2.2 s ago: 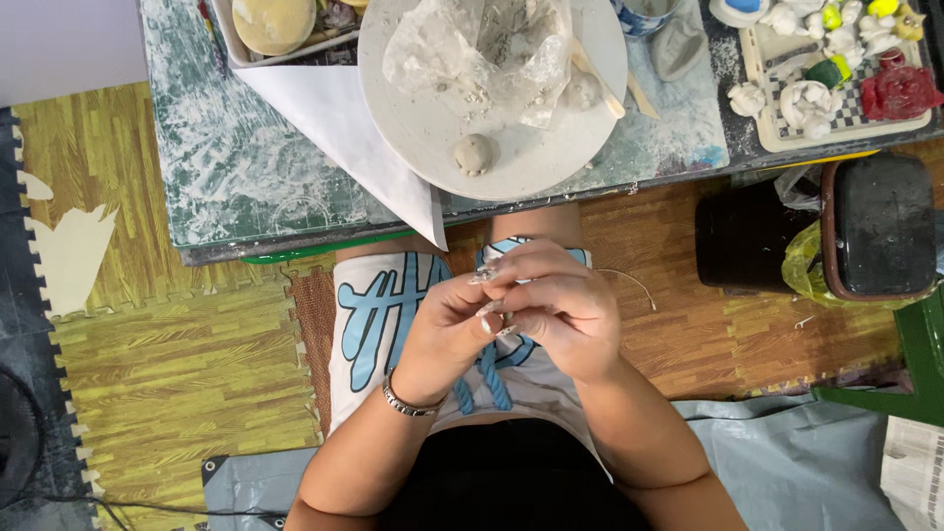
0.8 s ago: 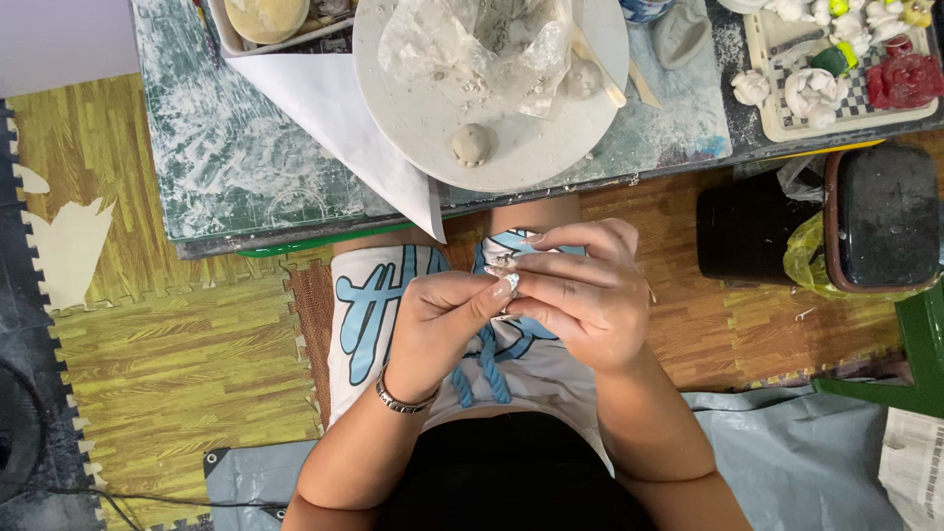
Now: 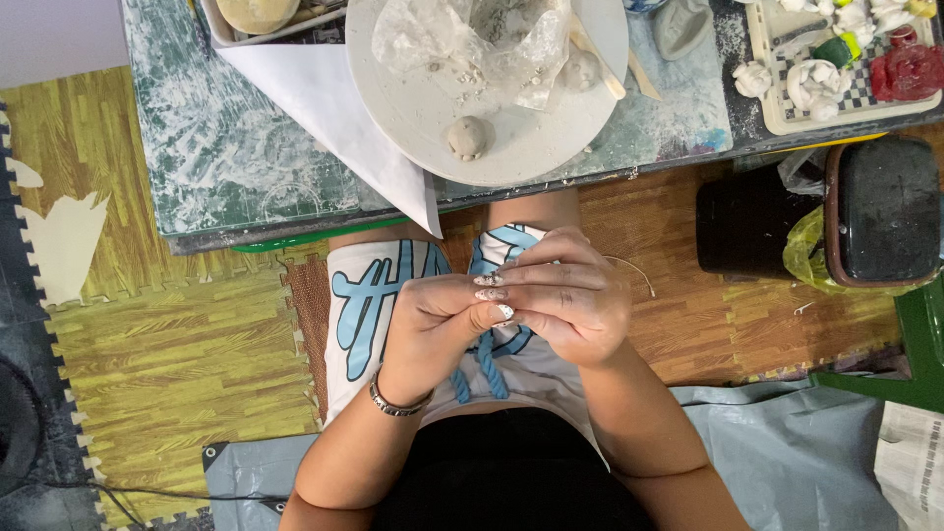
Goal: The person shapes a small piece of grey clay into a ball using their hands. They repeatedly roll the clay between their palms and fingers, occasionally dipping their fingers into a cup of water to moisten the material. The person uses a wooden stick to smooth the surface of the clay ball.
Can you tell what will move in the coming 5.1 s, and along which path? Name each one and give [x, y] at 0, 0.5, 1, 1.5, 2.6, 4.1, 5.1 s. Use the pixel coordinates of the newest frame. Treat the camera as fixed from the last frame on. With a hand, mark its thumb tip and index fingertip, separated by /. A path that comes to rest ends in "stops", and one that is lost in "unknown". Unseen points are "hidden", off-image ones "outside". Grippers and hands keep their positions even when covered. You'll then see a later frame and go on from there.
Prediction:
small piece of grey clay: [501, 299] [509, 297] [511, 287] [504, 291] [492, 289] [489, 279] [492, 287]
left hand: [499, 313]/[505, 307] [504, 313]/[517, 300] [500, 297]/[508, 296] [499, 293]/[508, 301] [488, 283]/[490, 281] [477, 282]/[497, 290] [485, 289]/[499, 288]
right hand: [496, 321]/[504, 290] [500, 319]/[519, 285] [501, 308]/[512, 267] [492, 317]/[507, 276] [485, 323]/[485, 266] [487, 303]/[499, 267] [485, 314]/[486, 265]

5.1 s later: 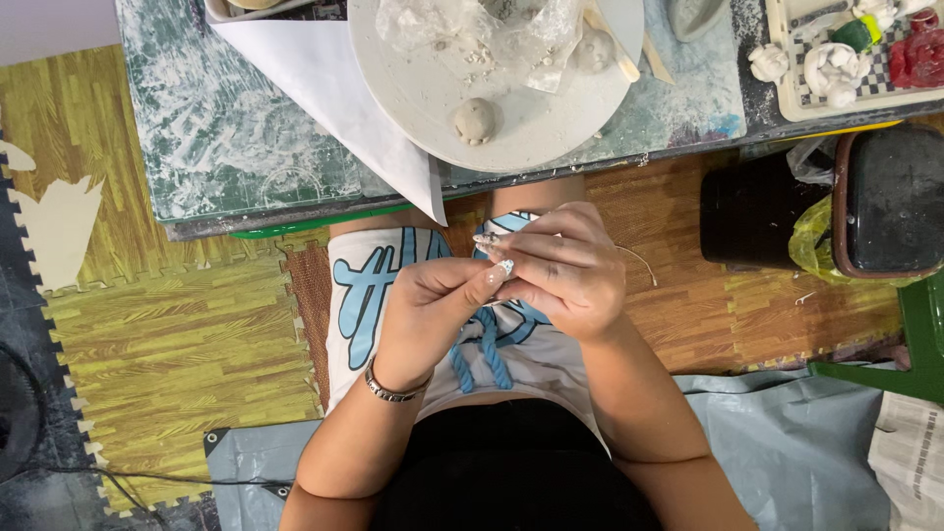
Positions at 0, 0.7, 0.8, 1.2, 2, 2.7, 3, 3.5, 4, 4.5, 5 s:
small piece of grey clay: [501, 274] [499, 279] [499, 274] [502, 276] [501, 282] [502, 259] [505, 254] [500, 251] [501, 244] [485, 246] [485, 244]
left hand: [494, 277]/[507, 275] [501, 287]/[506, 283] [496, 279]/[503, 278] [500, 281]/[507, 277] [489, 288]/[501, 278] [491, 266]/[498, 255] [496, 262]/[491, 252] [492, 254]/[488, 251] [488, 253]/[488, 249] [475, 247]/[491, 240] [476, 245]/[491, 238]
right hand: [494, 302]/[496, 252] [490, 293]/[493, 257] [489, 304]/[493, 250] [495, 309]/[495, 249] [501, 293]/[502, 268] [512, 269]/[502, 239] [513, 267]/[500, 236] [505, 263]/[489, 234] [517, 248]/[498, 214] [564, 145]/[570, 131] [563, 135]/[557, 106]

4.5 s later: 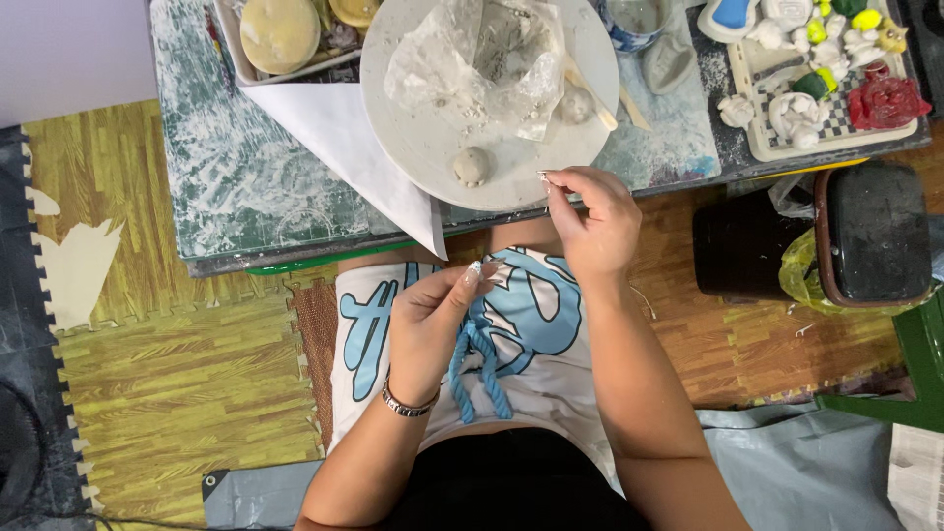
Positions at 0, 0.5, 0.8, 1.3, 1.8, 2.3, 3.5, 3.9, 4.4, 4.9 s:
small piece of grey clay: [481, 276] [481, 274] [482, 273] [485, 275] [484, 284] [483, 292] hidden [475, 302] hidden hidden
left hand: [472, 277]/[487, 270] [472, 275]/[487, 268] [473, 276]/[489, 269] [476, 277]/[489, 276] [446, 274]/[475, 296] [477, 296]/[493, 294] [437, 267]/[486, 267] [432, 293]/[472, 272] [396, 305]/[462, 250] [475, 371]/[507, 245]
right hand: [550, 184]/[554, 172] [549, 176]/[542, 150] [551, 173]/[544, 159] [542, 157]/[552, 150] [571, 147]/[557, 145] [492, 304]/[497, 264] [525, 290]/[531, 291] [488, 316]/[494, 297] [469, 356]/[478, 337] [513, 360]/[519, 235]

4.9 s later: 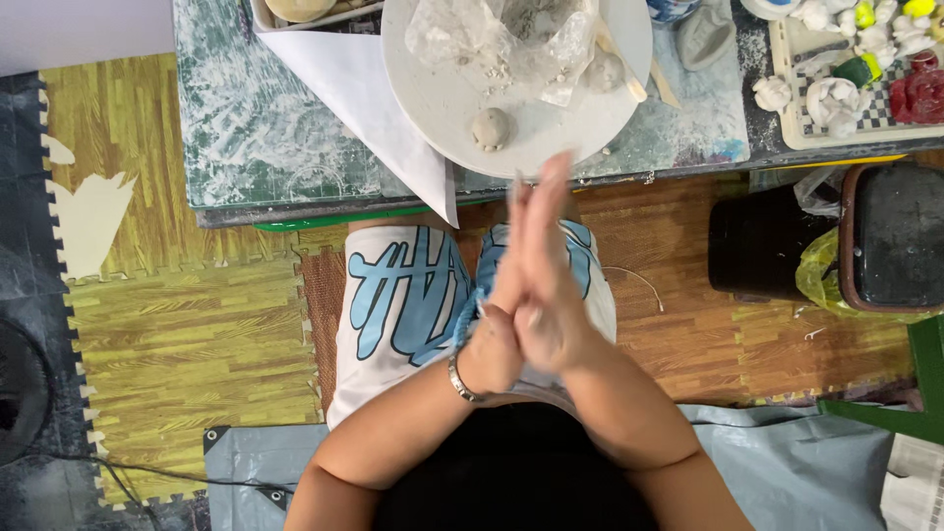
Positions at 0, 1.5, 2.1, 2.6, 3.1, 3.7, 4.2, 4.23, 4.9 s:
small piece of grey clay: hidden [567, 296] hidden hidden [496, 290] [555, 168] hidden hidden hidden
left hand: [488, 309]/[528, 193] [569, 315]/[575, 293] [482, 273]/[498, 284] [476, 295]/[497, 293] [480, 292]/[497, 282] [546, 173]/[526, 181] [448, 195]/[473, 223] [448, 198]/[473, 225] [490, 254]/[505, 261]
right hand: [526, 304]/[543, 179] [655, 212]/[613, 156] [615, 230]/[558, 196] [566, 270]/[518, 250] [500, 325]/[497, 269] [568, 170]/[547, 156] [537, 124]/[567, 110] [539, 122]/[565, 108] [504, 281]/[512, 235]

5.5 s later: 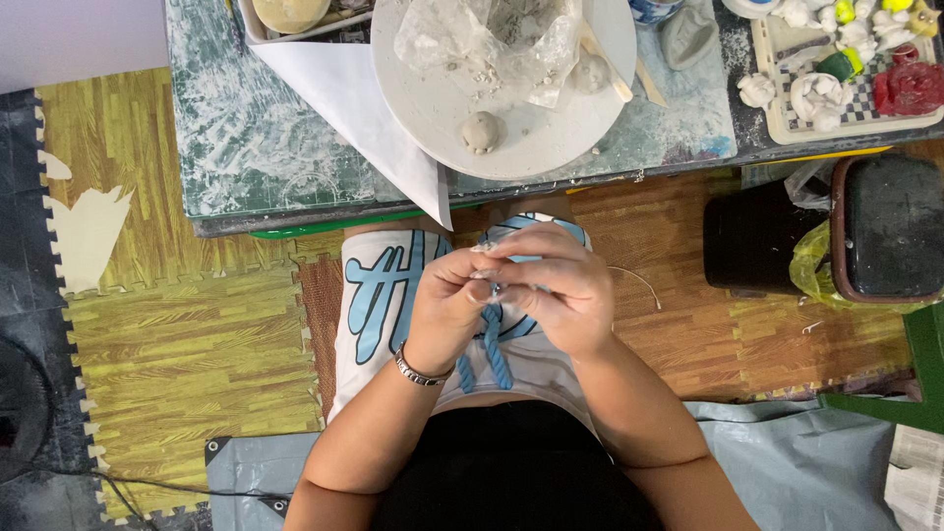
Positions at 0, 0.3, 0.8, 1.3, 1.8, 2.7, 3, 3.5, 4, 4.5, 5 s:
small piece of grey clay: [493, 283] [517, 272] [502, 273] [516, 280] [506, 270] [511, 259] [523, 225] [530, 192] [526, 192] [509, 182] [502, 186]
left hand: [481, 284]/[504, 270] [444, 248]/[501, 256] [480, 267]/[509, 270] [504, 292]/[515, 280] [496, 275]/[511, 278] [468, 255]/[509, 260] [468, 230]/[467, 214] [482, 188]/[484, 146] [487, 196]/[487, 142] [505, 212]/[491, 149] [508, 210]/[492, 146]
right hand: [494, 302]/[497, 270] [516, 289]/[531, 266] [508, 291]/[527, 264] [510, 294]/[516, 267] [505, 290]/[502, 254] [508, 269]/[516, 245] [513, 237]/[529, 212] [520, 204]/[538, 183] [515, 204]/[533, 182] [504, 194]/[506, 170] [505, 190]/[497, 173]

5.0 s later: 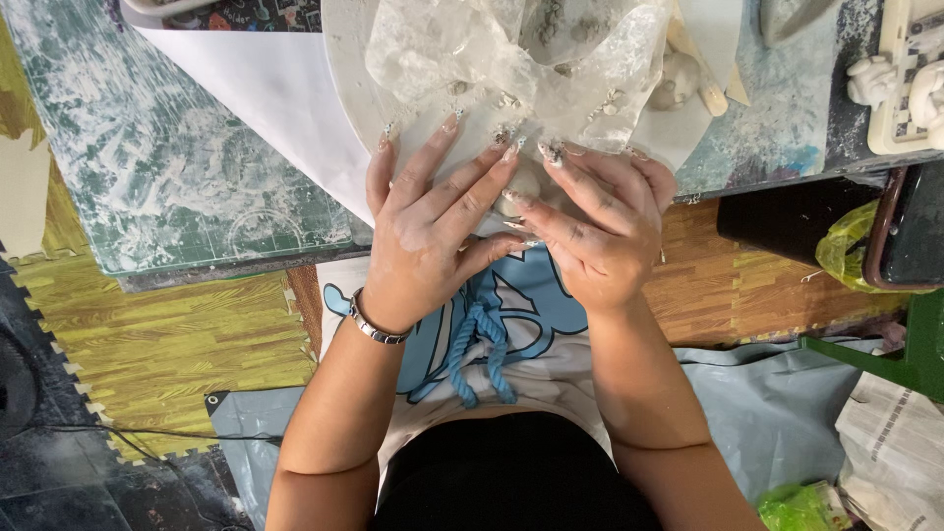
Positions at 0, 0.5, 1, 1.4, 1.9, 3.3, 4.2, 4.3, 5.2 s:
left hand: [528, 246]/[512, 155] [529, 243]/[509, 151] [532, 245]/[513, 154] [532, 242]/[516, 154] [533, 244]/[519, 158] [531, 241]/[513, 155] [532, 246]/[525, 172] [547, 268]/[494, 158] [539, 279]/[490, 158]
right hand: [526, 219]/[519, 202] [523, 214]/[519, 202] [522, 214]/[568, 140] [558, 215]/[574, 150] [526, 220]/[579, 143] [524, 217]/[595, 122] [606, 201]/[647, 127] [607, 181]/[667, 113] [590, 53]/[613, 0]

